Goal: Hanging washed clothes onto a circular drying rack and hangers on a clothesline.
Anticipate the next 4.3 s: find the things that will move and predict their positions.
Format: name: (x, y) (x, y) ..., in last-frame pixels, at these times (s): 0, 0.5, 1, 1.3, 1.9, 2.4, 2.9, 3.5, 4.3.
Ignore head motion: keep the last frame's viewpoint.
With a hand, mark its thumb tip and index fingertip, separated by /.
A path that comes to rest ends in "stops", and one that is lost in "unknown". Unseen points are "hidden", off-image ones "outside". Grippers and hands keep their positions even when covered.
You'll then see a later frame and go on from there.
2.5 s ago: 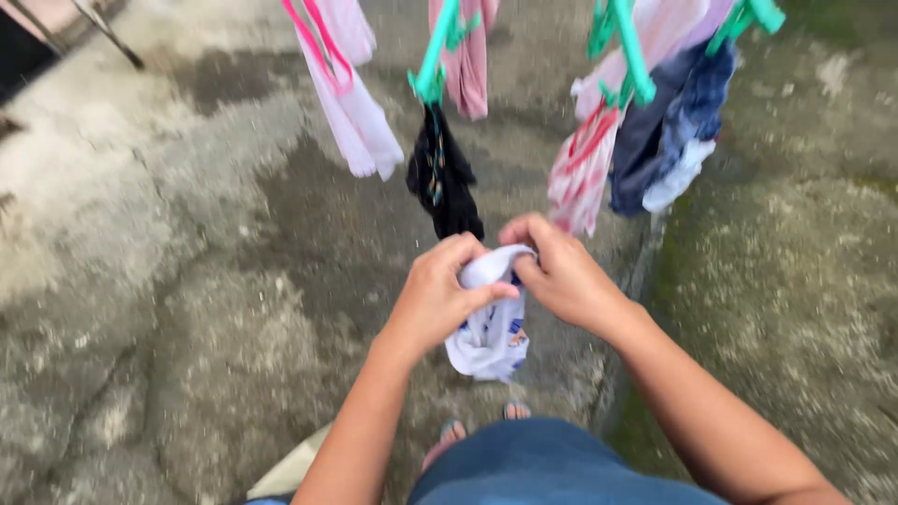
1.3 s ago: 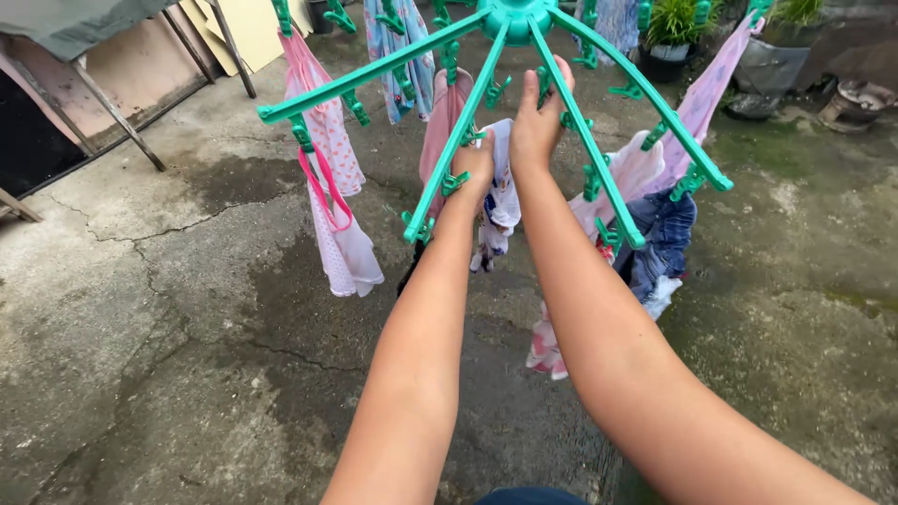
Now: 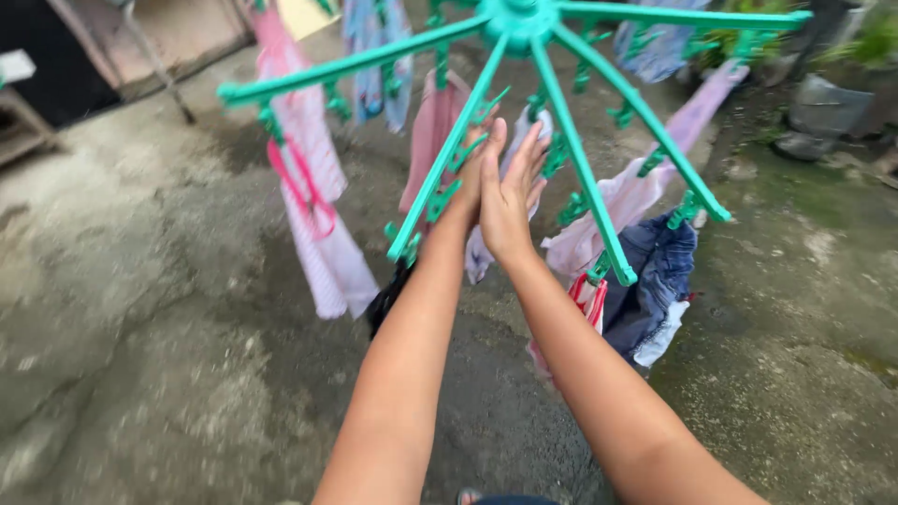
left hand: (497, 134)/(499, 121) (323, 404)/(308, 378) outside outside outside outside outside outside outside
right hand: (492, 160)/(541, 129) (282, 462)/(277, 396) outside outside outside (197, 498)/(199, 483) outside outside outside

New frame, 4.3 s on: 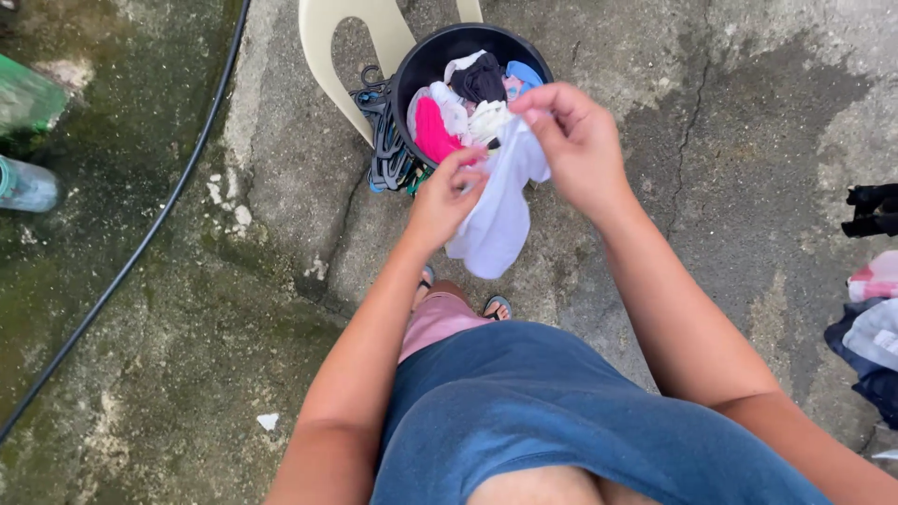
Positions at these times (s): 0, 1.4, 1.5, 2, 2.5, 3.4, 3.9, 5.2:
white T-shirt with flower print: (498, 199) (222, 24) (212, 16) outside (508, 146) outside outside outside
black plastic hanger: hidden (413, 71) (407, 75) outside (541, 111) outside outside outside
left hand: (486, 184)/(481, 155) (284, 83)/(257, 67) (281, 78)/(252, 59) (307, 53)/(323, 16) (507, 133)/(561, 118) outside outside outside
right hand: (525, 113)/(516, 108) (380, 128)/(399, 121) (375, 116)/(388, 112) (407, 34)/(403, 37) (573, 182)/(572, 165) outside outside outside

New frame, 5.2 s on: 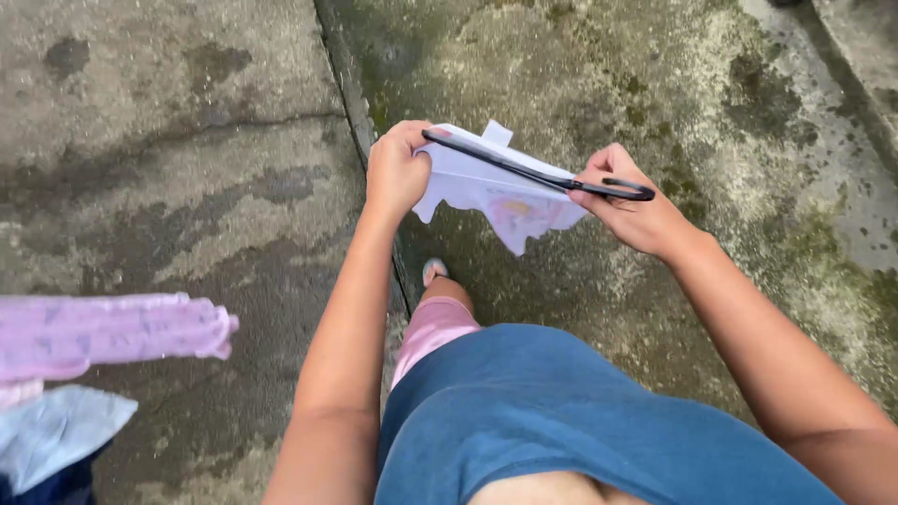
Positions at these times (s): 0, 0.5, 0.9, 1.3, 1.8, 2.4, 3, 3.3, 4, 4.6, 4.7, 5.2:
white T-shirt with flower print: (498, 189) (472, 35) outside outside outside outside outside outside outside outside outside outside
black plastic hanger: (547, 178) outside outside outside outside outside outside outside outside outside outside outside
left hand: (416, 156)/(442, 133) (453, 0)/outside outside outside outside outside outside outside outside unknown
right hand: (574, 197)/(573, 190) outside outside outside outside outside outside outside outside outside outside outside

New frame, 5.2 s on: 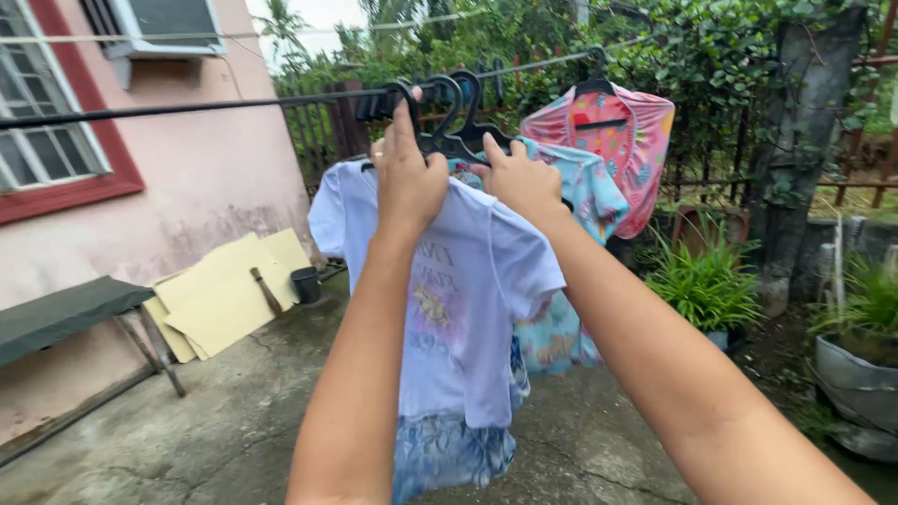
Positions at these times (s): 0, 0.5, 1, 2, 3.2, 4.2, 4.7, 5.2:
white T-shirt with flower print: (452, 288) (449, 288) (438, 263) (539, 241) hidden hidden hidden hidden
light blue printed shirt on hanger: (568, 245) (560, 213) (521, 239) hidden hidden hidden hidden hidden
mottled blue garment on hanger: (463, 414) (538, 353) (553, 319) stops
left hand: (434, 158)/(403, 95) (430, 147)/(395, 81) (428, 110)/(420, 100) (518, 483)/(485, 449) unknown
right hand: (474, 171)/(487, 131) (502, 151)/(510, 126) (497, 153)/(503, 137) (506, 491)/(481, 437) unknown

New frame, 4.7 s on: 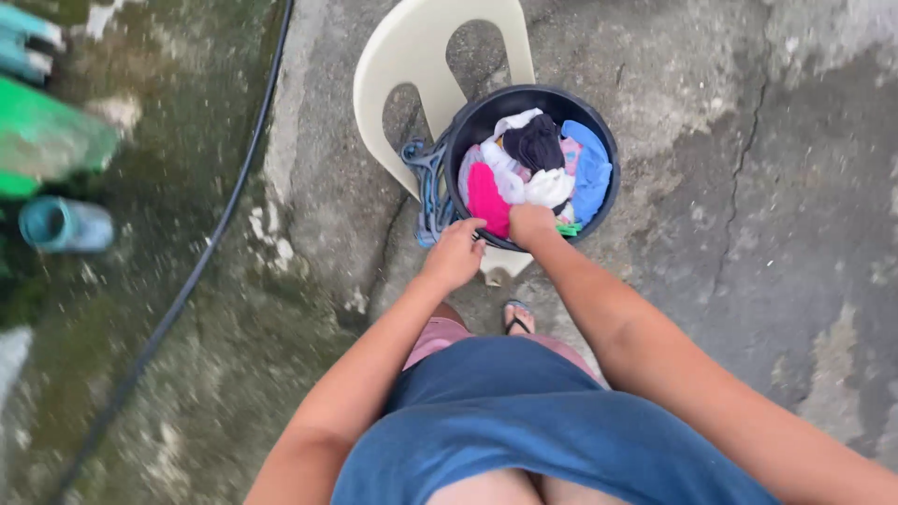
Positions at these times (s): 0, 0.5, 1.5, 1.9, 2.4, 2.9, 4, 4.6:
bright pink underwear: (487, 199) (529, 173) (518, 194) (588, 328) (648, 408) (557, 409) outside outside
left hand: (482, 243)/(482, 221) (456, 143)/(479, 144) (498, 188)/(451, 69) (576, 235)/(550, 224) (644, 339)/(659, 362) (600, 357)/(624, 382) outside outside
right hand: (516, 226)/(518, 224) (600, 169)/(593, 184) (580, 249)/(582, 249) (657, 360)/(685, 374) (727, 496)/outside outside outside unknown

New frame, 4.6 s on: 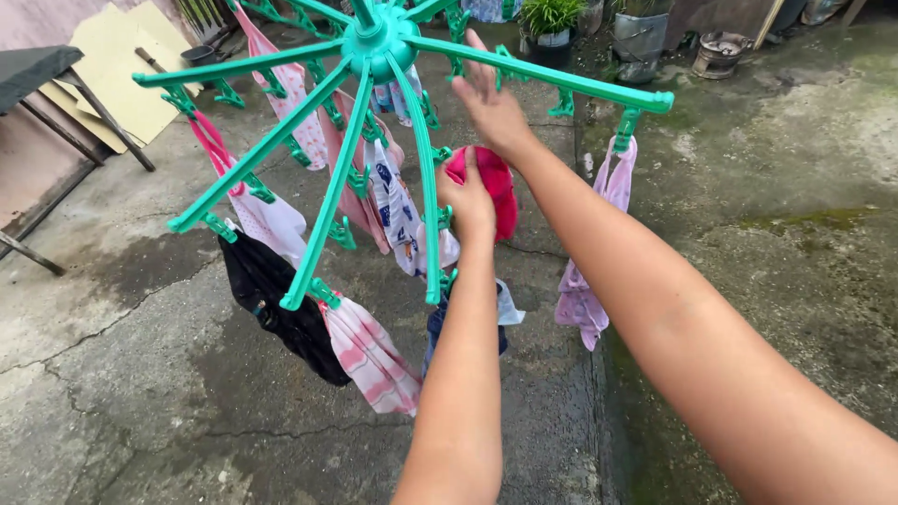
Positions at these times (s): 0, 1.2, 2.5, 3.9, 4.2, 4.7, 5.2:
bright pink underwear: (491, 187) (490, 189) hidden hidden hidden hidden (449, 195)
left hand: (469, 149)/(458, 157) (474, 113)/(456, 99) outside outside outside (460, 462)/(466, 437) (660, 320)/(668, 317)
right hand: (450, 85)/(469, 43) (484, 116)/(495, 84) outside outside outside (565, 435)/(568, 410) (694, 336)/(691, 310)

